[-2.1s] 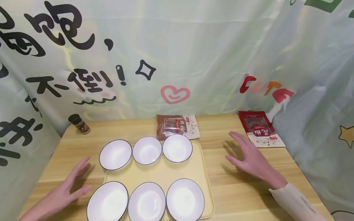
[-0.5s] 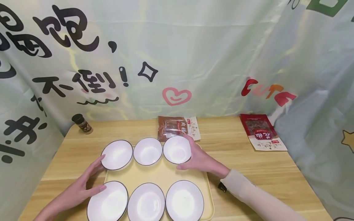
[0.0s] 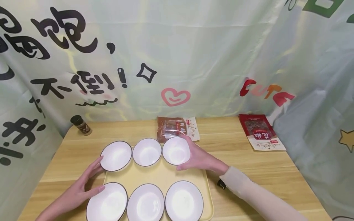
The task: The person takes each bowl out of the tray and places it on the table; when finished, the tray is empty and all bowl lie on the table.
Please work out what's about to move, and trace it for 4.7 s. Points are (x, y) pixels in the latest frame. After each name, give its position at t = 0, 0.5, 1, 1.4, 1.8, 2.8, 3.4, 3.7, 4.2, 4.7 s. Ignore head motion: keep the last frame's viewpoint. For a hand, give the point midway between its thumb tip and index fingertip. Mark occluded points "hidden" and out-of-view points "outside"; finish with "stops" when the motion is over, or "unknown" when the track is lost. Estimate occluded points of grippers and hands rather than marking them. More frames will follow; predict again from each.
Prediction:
white bowl with dark rim: (176, 152) (176, 153) (182, 150) (194, 147) (206, 145) (216, 147) stops
right hand: (181, 152) (181, 153) (186, 151) (197, 147) (209, 145) (220, 147) (219, 147) (220, 145) (222, 139) (207, 157)

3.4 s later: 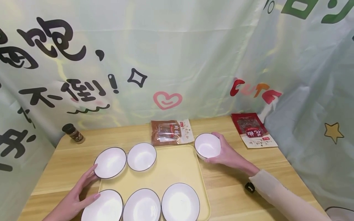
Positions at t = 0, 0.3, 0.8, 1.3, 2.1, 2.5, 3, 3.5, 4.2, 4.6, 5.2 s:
white bowl with dark rim: (180, 203) (180, 203) (180, 203) (180, 203) (180, 205) (180, 205) (181, 200) (184, 188) (199, 159) (216, 145) (236, 136)
right hand: (212, 147) (213, 144) (215, 139) (201, 157) (183, 205) (183, 205) (184, 202) (188, 189) (203, 161) (221, 146) (241, 135)

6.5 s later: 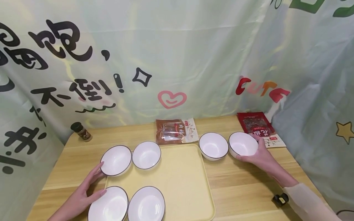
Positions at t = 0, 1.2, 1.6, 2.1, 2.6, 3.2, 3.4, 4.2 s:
right hand: (249, 146) (249, 135) (231, 132) (202, 135) (171, 146) (153, 155) (151, 156) (148, 156)

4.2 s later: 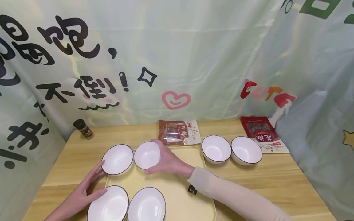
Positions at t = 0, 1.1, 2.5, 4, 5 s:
white bowl with dark rim: (148, 155) (154, 150) (205, 129) (282, 145) (279, 156)
right hand: (150, 157) (157, 150) (210, 128) (288, 143) (285, 155)

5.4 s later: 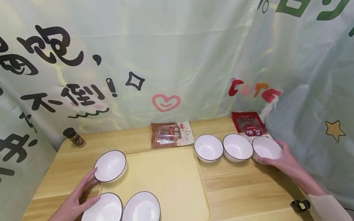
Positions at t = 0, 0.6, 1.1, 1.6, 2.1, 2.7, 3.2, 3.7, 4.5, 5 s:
right hand: (274, 148) (275, 145) (278, 136) (260, 130) (227, 133) (185, 153) (154, 185) (144, 207) (141, 215) (143, 214)

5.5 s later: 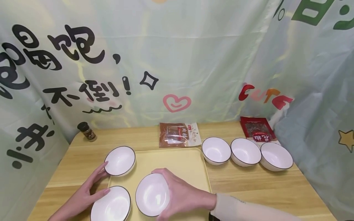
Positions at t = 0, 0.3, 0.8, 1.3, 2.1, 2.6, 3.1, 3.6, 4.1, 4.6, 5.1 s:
white bowl with dark rim: (153, 195) (157, 184) (174, 169) (193, 170) (220, 178) (227, 181) stops
right hand: (156, 196) (161, 185) (177, 169) (196, 170) (223, 178) (230, 181) (229, 181) (229, 180) (229, 176) (226, 165) (207, 160)

